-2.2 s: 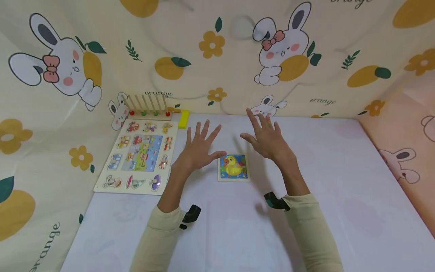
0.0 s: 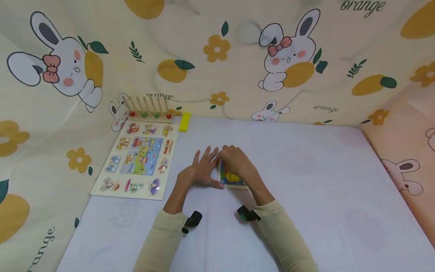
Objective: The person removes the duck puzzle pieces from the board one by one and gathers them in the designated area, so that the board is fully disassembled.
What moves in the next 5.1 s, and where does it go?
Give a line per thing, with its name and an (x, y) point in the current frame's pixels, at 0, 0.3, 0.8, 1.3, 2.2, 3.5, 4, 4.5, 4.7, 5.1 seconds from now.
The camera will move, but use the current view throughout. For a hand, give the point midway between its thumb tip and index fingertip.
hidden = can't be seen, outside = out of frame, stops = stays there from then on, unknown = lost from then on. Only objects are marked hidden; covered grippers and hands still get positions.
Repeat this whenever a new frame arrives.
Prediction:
blue corner puzzle piece with duck beak: (225, 164) (224, 164) (224, 163) (237, 150) (267, 155) stops
right hand: (227, 165) (228, 166) (227, 163) (240, 149) (272, 153) (271, 155) (271, 153) (254, 153) (242, 159) (236, 168)

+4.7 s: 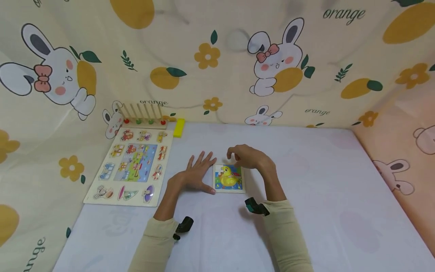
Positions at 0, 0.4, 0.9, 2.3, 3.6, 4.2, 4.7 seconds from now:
puzzle piece with yellow duck head: (228, 169) (227, 169) (227, 168) (269, 153) (269, 159) stops
right hand: (236, 163) (229, 172) (230, 171) (271, 155) (273, 161) (273, 160) (266, 156)

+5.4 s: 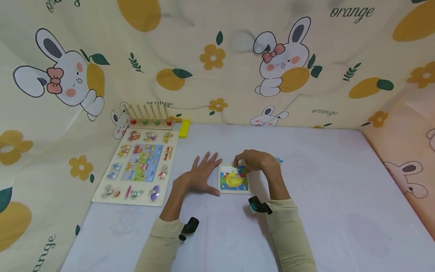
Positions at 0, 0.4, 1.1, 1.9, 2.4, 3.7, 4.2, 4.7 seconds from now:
blue dotted corner puzzle piece: (242, 170) (242, 170) (242, 170) (241, 169) (239, 163) (287, 157) (286, 160) (285, 160)
right hand: (244, 170) (245, 167) (244, 172) (243, 174) (241, 169) (288, 158) (290, 161) (288, 161)

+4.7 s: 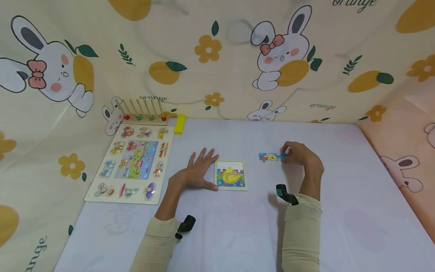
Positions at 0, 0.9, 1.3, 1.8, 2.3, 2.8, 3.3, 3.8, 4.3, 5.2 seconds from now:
blue edge puzzle piece with duck chest: (222, 175) (222, 175) (222, 175) (222, 173) (222, 172) (223, 170) (262, 166) stops
right hand: (286, 157) (280, 151) (242, 157) (229, 174) (228, 172) (229, 170) (267, 165) (274, 167) (272, 168) (269, 165)

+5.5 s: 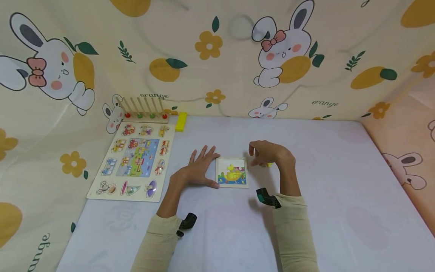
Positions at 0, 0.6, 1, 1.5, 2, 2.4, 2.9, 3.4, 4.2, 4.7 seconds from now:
yellow duck body puzzle piece: (232, 172) (231, 171) (231, 170) (230, 167) (257, 157) (278, 161) stops
right hand: (255, 161) (236, 171) (235, 170) (234, 168) (259, 155) (282, 159) (281, 160) (281, 165) (282, 165) (276, 159)

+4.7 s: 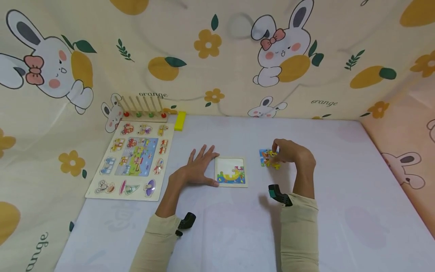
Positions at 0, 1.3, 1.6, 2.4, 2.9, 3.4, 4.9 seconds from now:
edge puzzle piece with duck tail: (240, 171) (240, 170) (240, 170) (238, 165) (240, 163) (282, 152) (287, 164)
right hand: (275, 158) (247, 172) (247, 170) (245, 171) (246, 170) (282, 155) (295, 169)

